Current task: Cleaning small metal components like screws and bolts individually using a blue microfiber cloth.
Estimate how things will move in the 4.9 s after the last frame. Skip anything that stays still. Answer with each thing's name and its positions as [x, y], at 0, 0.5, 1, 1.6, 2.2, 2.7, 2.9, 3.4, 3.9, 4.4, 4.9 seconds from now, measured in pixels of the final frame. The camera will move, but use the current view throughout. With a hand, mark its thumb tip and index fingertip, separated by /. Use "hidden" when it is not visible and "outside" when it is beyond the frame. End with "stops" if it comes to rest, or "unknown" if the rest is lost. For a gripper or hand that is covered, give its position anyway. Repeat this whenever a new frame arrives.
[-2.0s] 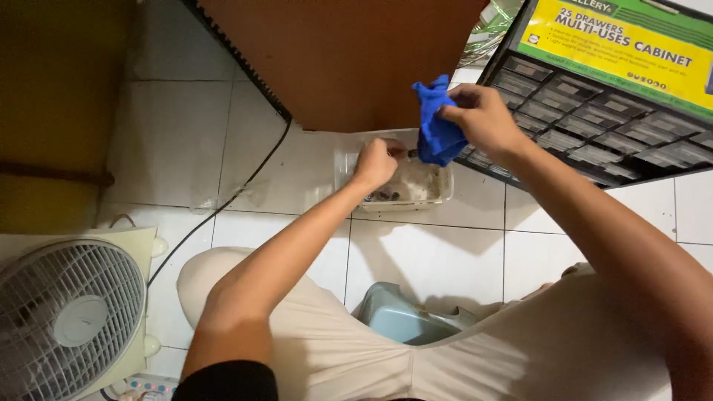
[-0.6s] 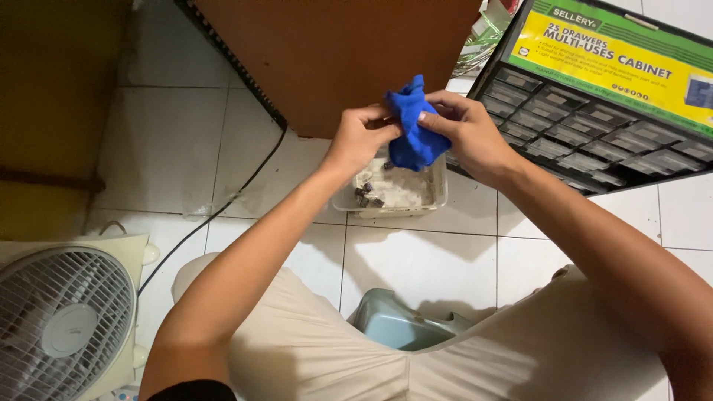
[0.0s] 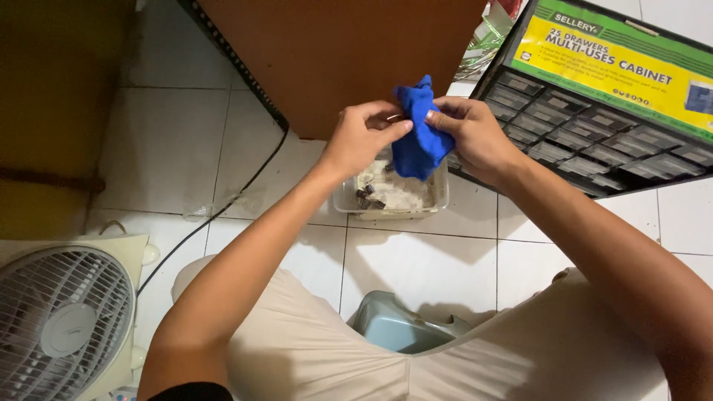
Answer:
left hand: [413, 127]/[407, 111] [390, 116]/[396, 115] [392, 134]/[401, 133] [390, 128]/[396, 130] [399, 129]/[406, 130] [395, 121]/[400, 117] [392, 117]/[399, 112] [391, 113]/[398, 108] [409, 126]/[415, 121] [396, 119]/[402, 117] [393, 119]/[398, 114]
right hand: [419, 112]/[415, 111] [417, 114]/[414, 117] [406, 125]/[405, 126] [408, 121]/[407, 125] [403, 125]/[401, 125] [410, 116]/[411, 115] [411, 114]/[410, 111] [412, 110]/[411, 108] [405, 124]/[406, 121] [406, 118]/[407, 111] [409, 120]/[410, 111]

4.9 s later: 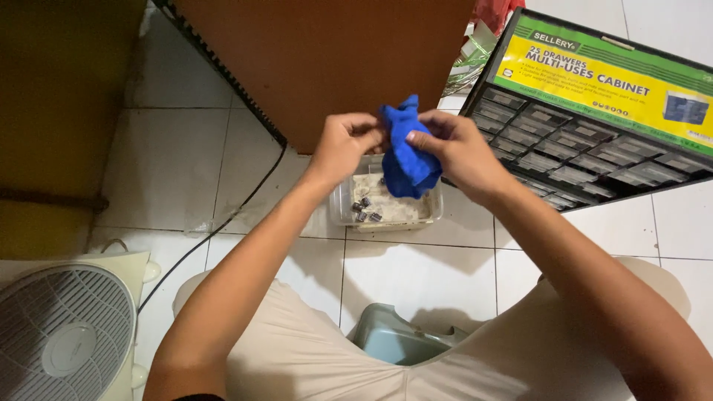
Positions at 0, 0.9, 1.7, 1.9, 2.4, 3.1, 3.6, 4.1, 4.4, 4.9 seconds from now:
left hand: [385, 134]/[389, 130] [391, 138]/[398, 134] [386, 129]/[391, 123] [393, 142]/[400, 138] [390, 132]/[395, 131] [384, 129]/[388, 124] [387, 143]/[394, 141] [385, 132]/[391, 130] [390, 132]/[396, 130] [385, 132]/[390, 127]

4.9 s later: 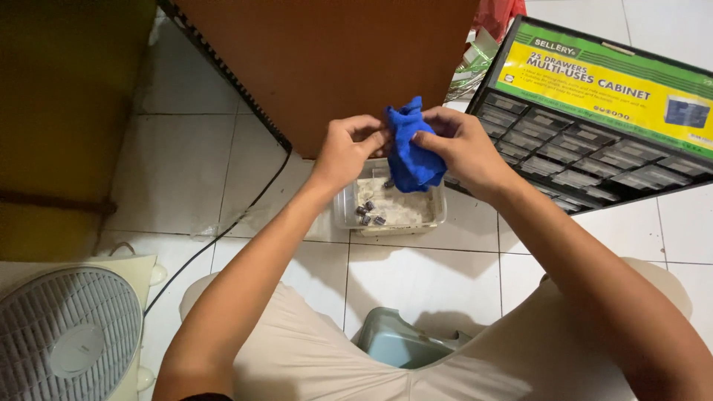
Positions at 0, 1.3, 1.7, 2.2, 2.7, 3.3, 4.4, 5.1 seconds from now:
left hand: [389, 136]/[395, 132] [392, 136]/[395, 136] [395, 132]/[396, 119] [401, 139]/[397, 116] [389, 144]/[391, 122] [390, 134]/[374, 117] [393, 139]/[378, 123] [394, 141]/[379, 127]

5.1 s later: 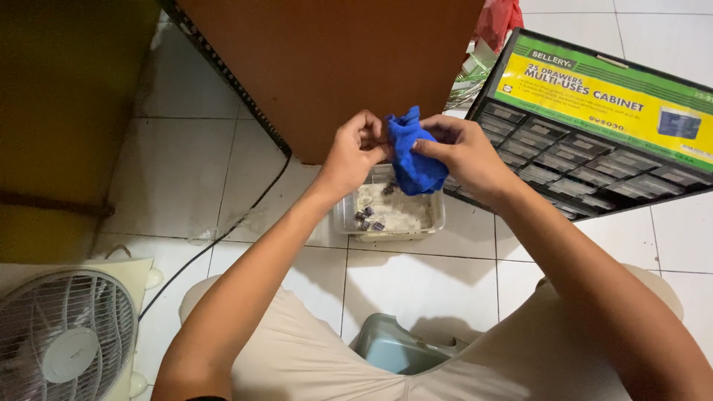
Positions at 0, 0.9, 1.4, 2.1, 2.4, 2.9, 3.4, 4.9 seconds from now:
left hand: [394, 148]/[380, 134] [394, 152]/[385, 139] [392, 146]/[375, 132] [387, 150]/[378, 137] [388, 150]/[382, 140] [400, 151]/[389, 123] [385, 131]/[388, 124] [393, 130]/[393, 124]
right hand: [405, 147]/[405, 132] [398, 152]/[398, 140] [405, 147]/[405, 132] [398, 148]/[398, 136] [399, 145]/[401, 139] [411, 135]/[415, 122] stops

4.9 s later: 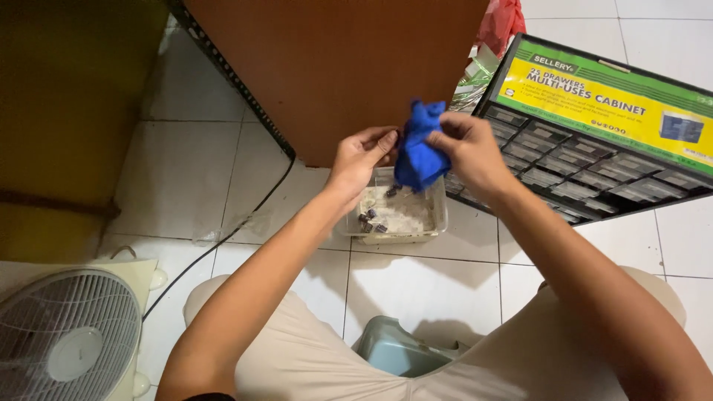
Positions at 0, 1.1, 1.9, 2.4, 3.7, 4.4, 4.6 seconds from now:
blue microfiber cloth: [420, 147] [424, 151] [419, 162] [421, 159] [418, 157] [430, 161] [438, 159]
small dark cylindrical component with wire leads: hidden hidden [378, 212] [376, 169] hidden hidden hidden
left hand: [396, 133]/[396, 127] [396, 191]/[391, 185] [372, 216]/[370, 200] [379, 167]/[380, 160] [409, 150]/[405, 139] [426, 148]/[412, 141] [438, 148]/[421, 145]
right hand: [418, 134]/[419, 132] [416, 139]/[418, 137] [407, 152]/[412, 151] [412, 152]/[414, 148] [412, 154]/[407, 147] [429, 152]/[426, 145] [440, 145]/[437, 144]

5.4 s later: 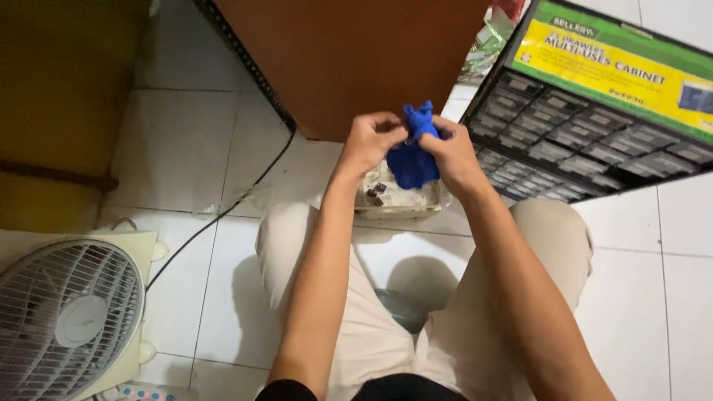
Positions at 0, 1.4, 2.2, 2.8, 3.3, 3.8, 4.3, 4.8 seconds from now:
blue microfiber cloth: [414, 150] [427, 151] [430, 150] [421, 138] [411, 142] [412, 141] [402, 147] [405, 148]
small dark cylindrical component with wire leads: [408, 138] [420, 129] [427, 127] [411, 120] [402, 121] [402, 120] [393, 122] [398, 125]
left hand: [408, 130]/[404, 125] [428, 134]/[424, 124] [427, 124]/[426, 120] [406, 116]/[407, 113] [402, 116]/[401, 112] [402, 113]/[404, 110] [385, 113]/[389, 112] [389, 116]/[396, 114]
right hand: [411, 138]/[414, 138] [425, 126]/[430, 134] [428, 123]/[431, 130] [419, 127]/[419, 119] [409, 126]/[409, 119] [410, 126]/[412, 123] [403, 124]/[400, 125] [406, 123]/[397, 122]

